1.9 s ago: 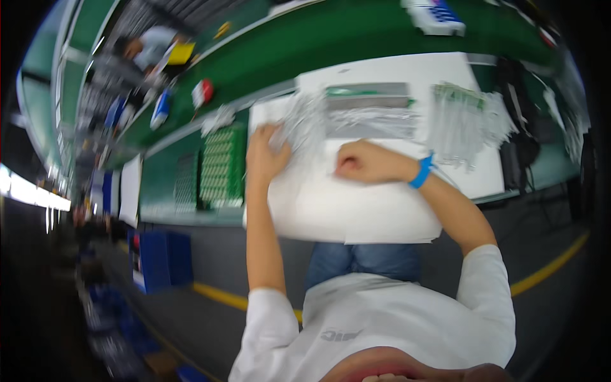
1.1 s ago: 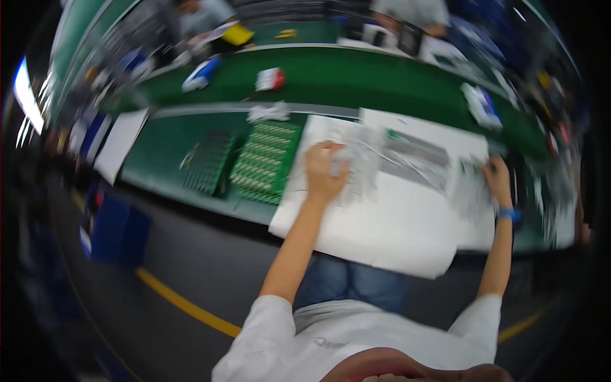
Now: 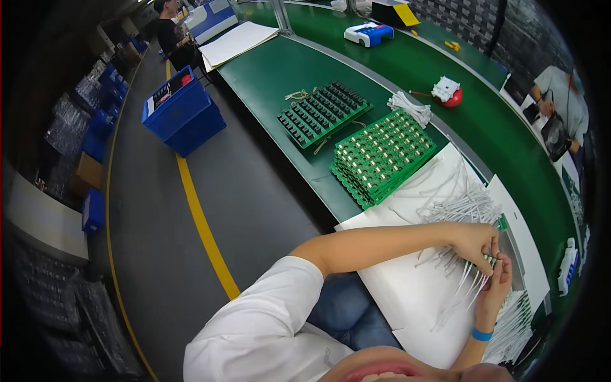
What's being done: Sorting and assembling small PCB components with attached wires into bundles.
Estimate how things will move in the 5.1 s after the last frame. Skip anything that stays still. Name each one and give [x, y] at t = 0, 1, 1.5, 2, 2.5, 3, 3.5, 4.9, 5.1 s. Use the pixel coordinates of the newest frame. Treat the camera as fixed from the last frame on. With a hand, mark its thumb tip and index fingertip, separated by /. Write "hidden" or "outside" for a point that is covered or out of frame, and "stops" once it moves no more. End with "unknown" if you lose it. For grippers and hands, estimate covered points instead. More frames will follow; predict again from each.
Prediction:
green PCB strip with white wires: [488, 261] [472, 242] [477, 247] [475, 274] [474, 274] [476, 271] [474, 275] [474, 272] [474, 267]
left hand: [486, 272]/[487, 253] [492, 242]/[484, 245] [485, 262]/[481, 257] [481, 281]/[476, 285] [482, 279]/[478, 284] [484, 277]/[475, 278] [479, 279]/[473, 279] [475, 278]/[468, 278] [473, 276]/[464, 277]
right hand: [499, 261]/[501, 254] [487, 272]/[479, 292] [496, 264]/[481, 280] [488, 274]/[474, 293] [492, 273]/[479, 292] [501, 274]/[488, 292] [487, 273]/[489, 270] [494, 273]/[487, 274] [485, 277]/[478, 290]

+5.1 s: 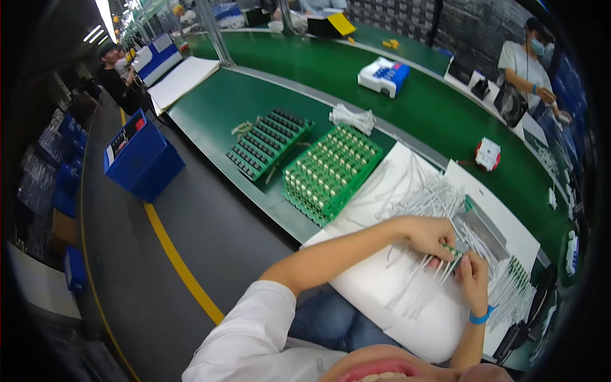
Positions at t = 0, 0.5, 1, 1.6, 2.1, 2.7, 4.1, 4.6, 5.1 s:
green PCB strip with white wires: [449, 251] [452, 248] [454, 250] [455, 247] [449, 248] [444, 249] [454, 216] [449, 242] [466, 243]
left hand: [449, 260]/[440, 263] [453, 258]/[444, 262] [456, 263]/[447, 266] [455, 258]/[452, 261] [449, 259]/[464, 247] [447, 261]/[441, 263] [454, 224]/[458, 221] [451, 245]/[448, 250] [467, 245]/[462, 253]
right hand: [463, 257]/[460, 270] [462, 253]/[456, 271] [468, 254]/[458, 271] [460, 258]/[465, 273] [462, 255]/[463, 265] [455, 254]/[441, 267] [441, 280]/[445, 291] [462, 247]/[457, 261] [477, 253]/[459, 271]

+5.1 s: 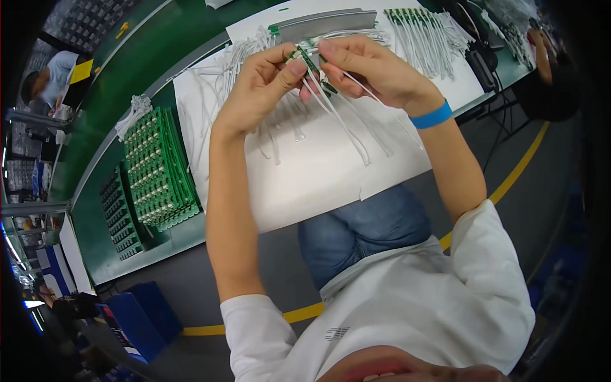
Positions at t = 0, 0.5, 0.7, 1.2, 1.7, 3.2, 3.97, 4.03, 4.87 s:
green PCB strip with white wires: [300, 57] [286, 56] [269, 64] [279, 47] [272, 37] [258, 38] [265, 38] [260, 43] [225, 47]
small green circuit board: [316, 47] [374, 62] [360, 68] hidden hidden [371, 56] [299, 51] [296, 60] [270, 55]
left hand: [303, 58]/[316, 69] [294, 54]/[298, 74] [283, 64]/[284, 79] [294, 52]/[296, 68] [282, 40]/[286, 53] [264, 36]/[269, 52] [295, 54]/[297, 62] [291, 57]/[294, 64] [255, 58]/[258, 68]
right hand: [319, 50]/[334, 84] [377, 71]/[396, 79] [373, 58]/[387, 60] [364, 81]/[358, 64] [355, 76]/[346, 68] [357, 60]/[360, 55] [305, 59]/[309, 50] [300, 62]/[303, 53] [320, 63]/[320, 51]

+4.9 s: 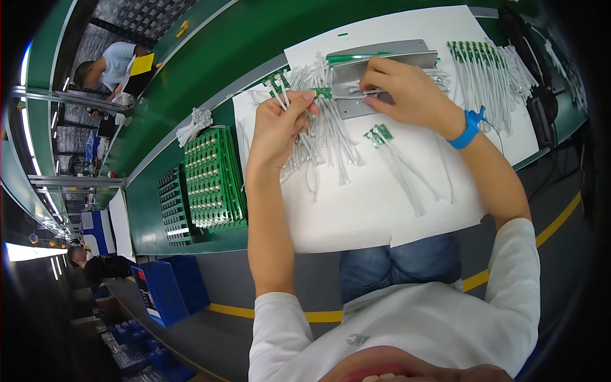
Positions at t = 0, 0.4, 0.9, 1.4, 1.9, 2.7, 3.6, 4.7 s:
green PCB strip with white wires: [277, 82] [284, 85] [277, 86] [277, 83] [299, 82] [312, 84] [318, 81] [309, 86]
small green circuit board: [322, 93] [330, 98] [322, 91] [322, 90] [345, 92] [352, 94] [352, 94] [403, 125]
white connector wire: [351, 95] [353, 98] [346, 95] [352, 95] [382, 99] [382, 94] [381, 94] hidden
left hand: [306, 94]/[310, 106] [315, 97]/[321, 106] [307, 94]/[313, 99] [307, 93]/[313, 97] [331, 95]/[333, 94] [343, 98]/[342, 97] [345, 100]/[344, 99] [306, 86]/[324, 88]
right hand: [372, 103]/[373, 90] [366, 93]/[369, 85] [368, 93]/[370, 81] [395, 93]/[398, 88] [368, 100]/[367, 98] [369, 99]/[369, 96] [362, 100]/[363, 96] [412, 148]/[425, 145]

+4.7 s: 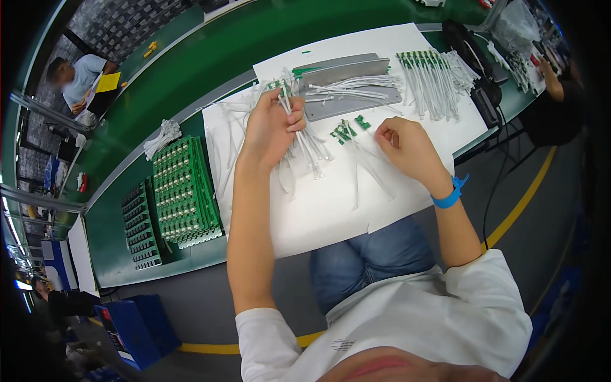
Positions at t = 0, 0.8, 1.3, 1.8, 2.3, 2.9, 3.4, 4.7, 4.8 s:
green PCB strip with white wires: [281, 91] [319, 94] [326, 101] [327, 108] [339, 142] hidden hidden hidden hidden
green PCB strip with white wires: [419, 60] [419, 60] [419, 60] [419, 60] [419, 60] [419, 60] [415, 60] [294, 94] [309, 113]
left hand: [278, 90]/[294, 92] [316, 96]/[326, 103] [329, 106]/[334, 121] [334, 112]/[340, 131] [346, 132]/[333, 157] [336, 143]/[325, 154] [325, 121]/[313, 126] [307, 97]/[319, 97] [320, 113]/[330, 113]
right hand: [374, 141]/[385, 138] [329, 96]/[333, 95] [334, 96]/[332, 115] [354, 97]/[354, 118] [366, 128]/[380, 139] [339, 100]/[340, 85] [414, 64]/[432, 64] [325, 75]/[336, 67] [320, 83]/[330, 89]

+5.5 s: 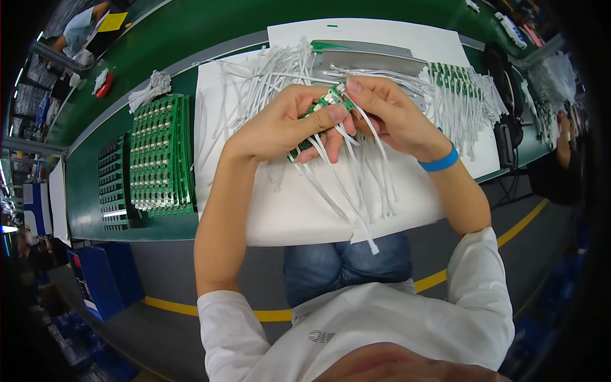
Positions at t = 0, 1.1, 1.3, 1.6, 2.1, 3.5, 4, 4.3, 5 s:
green PCB strip with white wires: [319, 115] [266, 96] [264, 94] [287, 129] [297, 130] [282, 129] [295, 118] [302, 119] [313, 113]
small green board with white wire: [342, 90] [378, 176] [382, 172] [400, 160] [391, 152] hidden hidden hidden hidden
left hand: [348, 108]/[345, 131] [261, 51]/[286, 67] [260, 50]/[286, 64] [318, 101]/[317, 128] [332, 130]/[331, 138] [317, 127]/[310, 144] [309, 124]/[315, 125] [325, 125]/[328, 129] [320, 111]/[324, 108]
right hand: [352, 84]/[339, 113] [374, 182]/[387, 185] [377, 179]/[390, 181] [392, 166]/[402, 166] [385, 157]/[389, 151] [355, 160]/[394, 112] [378, 125]/[398, 90] [330, 103]/[340, 118] [390, 108]/[408, 124]

